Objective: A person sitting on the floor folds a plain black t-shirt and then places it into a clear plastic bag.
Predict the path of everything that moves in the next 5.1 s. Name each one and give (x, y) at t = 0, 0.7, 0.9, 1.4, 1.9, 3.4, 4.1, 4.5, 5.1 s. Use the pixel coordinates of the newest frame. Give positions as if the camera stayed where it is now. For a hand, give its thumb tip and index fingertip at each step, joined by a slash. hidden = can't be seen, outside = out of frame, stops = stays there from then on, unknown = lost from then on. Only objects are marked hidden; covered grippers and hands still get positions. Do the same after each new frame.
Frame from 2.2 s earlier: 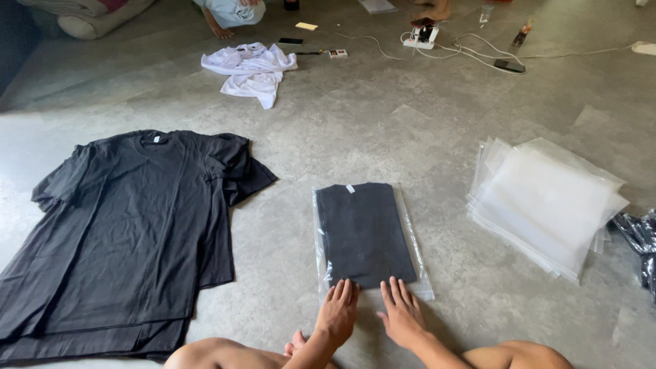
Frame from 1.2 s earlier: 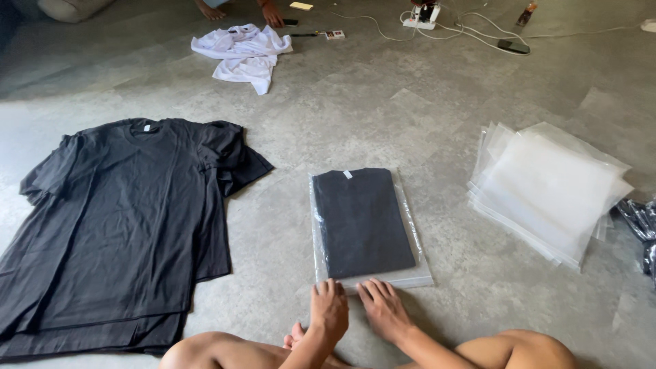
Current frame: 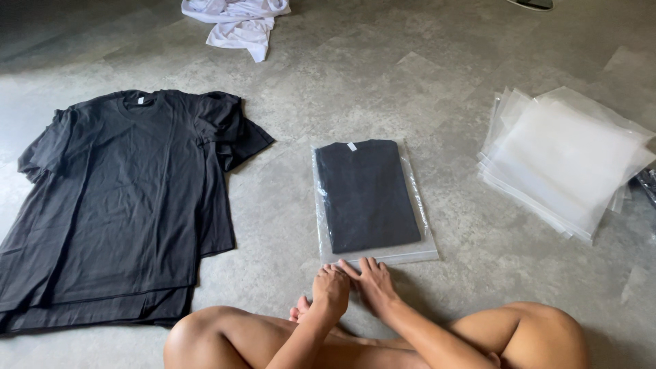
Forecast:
folded black t-shirt in clear zip bag: (369, 200) (369, 197) (370, 198) (369, 198) (369, 197) (373, 231) (501, 253) outside outside
left hand: (337, 297)/(336, 266) (338, 283)/(336, 272) (337, 287)/(336, 272) (338, 282)/(335, 274) (329, 249)/(318, 249) (345, 251)/(340, 227) (479, 261)/(462, 203) outside (611, 340)/(591, 321)
right hand: (372, 282)/(341, 260) (425, 277)/(413, 248) (445, 276)/(434, 248) (436, 275)/(434, 249) (441, 244)/(447, 237) (418, 247)/(422, 230) (583, 258)/(585, 234) outside outside

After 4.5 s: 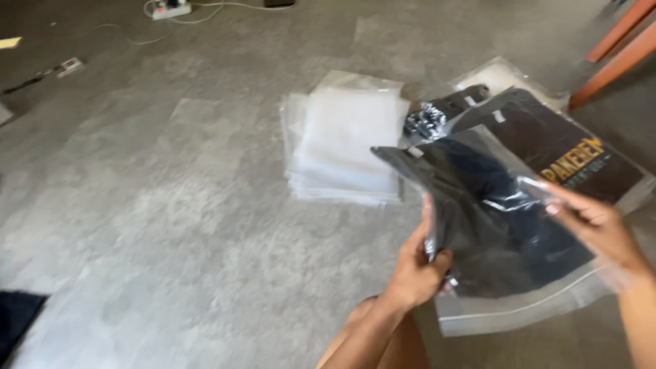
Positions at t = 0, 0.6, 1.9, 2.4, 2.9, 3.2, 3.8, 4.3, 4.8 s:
folded black t-shirt in clear zip bag: (497, 225) (553, 178) (562, 164) (547, 157) (547, 157) hidden hidden hidden hidden
plain black t-shirt: (15, 318) (15, 318) (15, 318) (15, 318) (15, 318) (15, 318) (15, 318) outside outside
left hand: (447, 252)/(427, 196) (436, 280)/(423, 268) (416, 304)/(422, 256) (394, 263)/(385, 248) (257, 356)/(227, 331) (242, 365)/(232, 339) outside outside outside
right hand: (550, 209)/(546, 183) outside (650, 216)/outside (599, 229)/(595, 227) (289, 289)/(292, 268) (239, 328)/(230, 299) (223, 303)/(230, 300) outside outside

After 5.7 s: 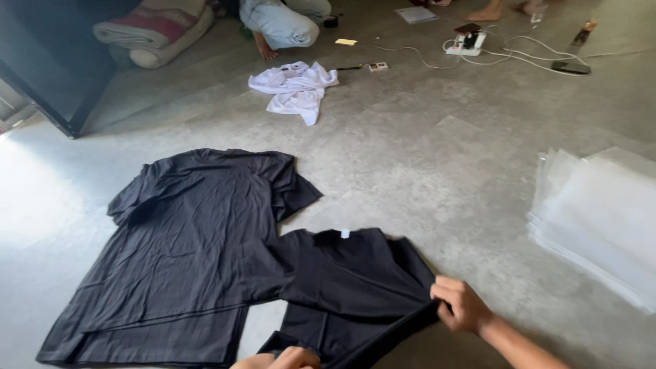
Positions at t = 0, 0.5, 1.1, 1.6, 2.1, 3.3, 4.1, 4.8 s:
plain black t-shirt: (343, 292) (402, 315) (429, 301) (438, 247) (420, 268) (411, 266) (410, 266) (417, 277)
right hand: (436, 298)/(436, 302) (560, 344)/(538, 327) outside outside/(646, 119) (467, 270)/(477, 246) (540, 276)/(540, 274) (515, 317)/(523, 311) (512, 276)/(528, 263)

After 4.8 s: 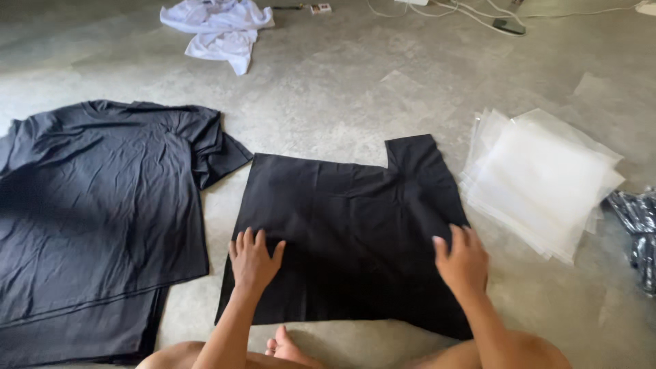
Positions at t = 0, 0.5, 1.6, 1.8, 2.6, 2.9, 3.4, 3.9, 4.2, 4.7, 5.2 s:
plain black t-shirt: (354, 241) (351, 218) (353, 211) (350, 212) (353, 215) (350, 217) (349, 219) (351, 214) (353, 213) (350, 212) (345, 191)
left hand: (283, 245)/(262, 231) (298, 201)/(279, 183) (309, 281)/(288, 246) (307, 281)/(286, 249) (307, 289)/(287, 252) (321, 291)/(311, 271) (405, 299)/(400, 294) (311, 245)/(298, 231) (296, 258)/(276, 225) (287, 164)/(275, 146) (293, 167)/(281, 145)
right hand: (438, 238)/(453, 225) (396, 189)/(408, 177) (437, 257)/(430, 268) (446, 257)/(445, 258) (443, 293)/(459, 276) (432, 305)/(459, 282) (441, 289)/(446, 292) (432, 249)/(444, 232) (407, 223)/(415, 206) (383, 154)/(390, 146) (387, 178)/(391, 156)

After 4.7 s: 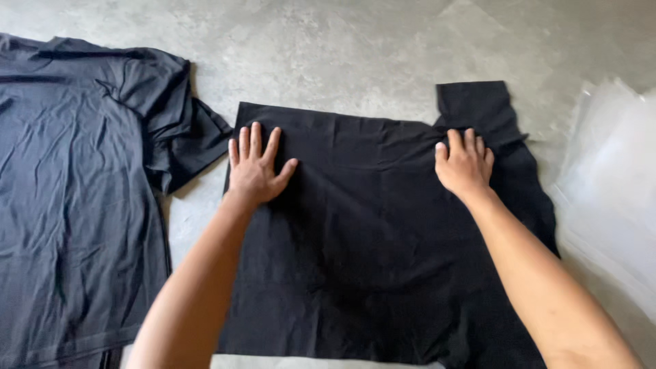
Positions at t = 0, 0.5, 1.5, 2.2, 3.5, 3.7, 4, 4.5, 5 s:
plain black t-shirt: (384, 236) (386, 222) (401, 238) (397, 234) (393, 224) (386, 214) (381, 210) (398, 228) (400, 258)
left hand: (296, 163)/(278, 130) (305, 176)/(286, 140) (292, 332)/(264, 291) (239, 329)/(245, 294) (214, 246)/(206, 231) (215, 270)/(192, 256) (220, 275)/(209, 273) (196, 273)/(192, 273) (230, 299)/(211, 306)
right hand: (439, 145)/(450, 131) (451, 201)/(465, 166) (486, 367)/(498, 349) outside/(527, 366) (595, 205)/(569, 201) (548, 262)/(556, 246) (538, 280)/(551, 270) (567, 288)/(562, 287) (574, 332)/(598, 330)

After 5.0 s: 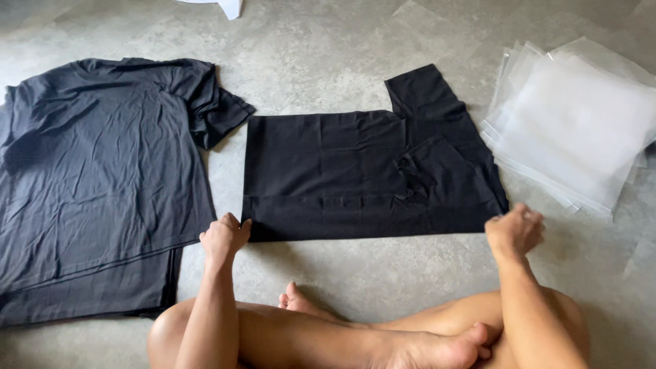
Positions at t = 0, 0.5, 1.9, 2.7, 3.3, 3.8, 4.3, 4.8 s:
plain black t-shirt: (369, 177) (371, 175) (372, 176) (368, 183) (369, 191) (371, 186) (377, 187) (369, 186)
left hand: (250, 222)/(236, 229) (284, 221)/(268, 197) (274, 224)/(261, 197) (317, 226)/(302, 216) (400, 182)/(393, 177) (420, 216)/(428, 210) (429, 241)/(431, 224) (422, 212)/(422, 203)
right hand: (500, 217)/(518, 214) (415, 204)/(417, 184) (493, 215)/(504, 210) (474, 194)/(477, 187) (443, 173)/(456, 155) (458, 190)/(471, 156) (458, 198)/(445, 189) (468, 213)/(479, 205)

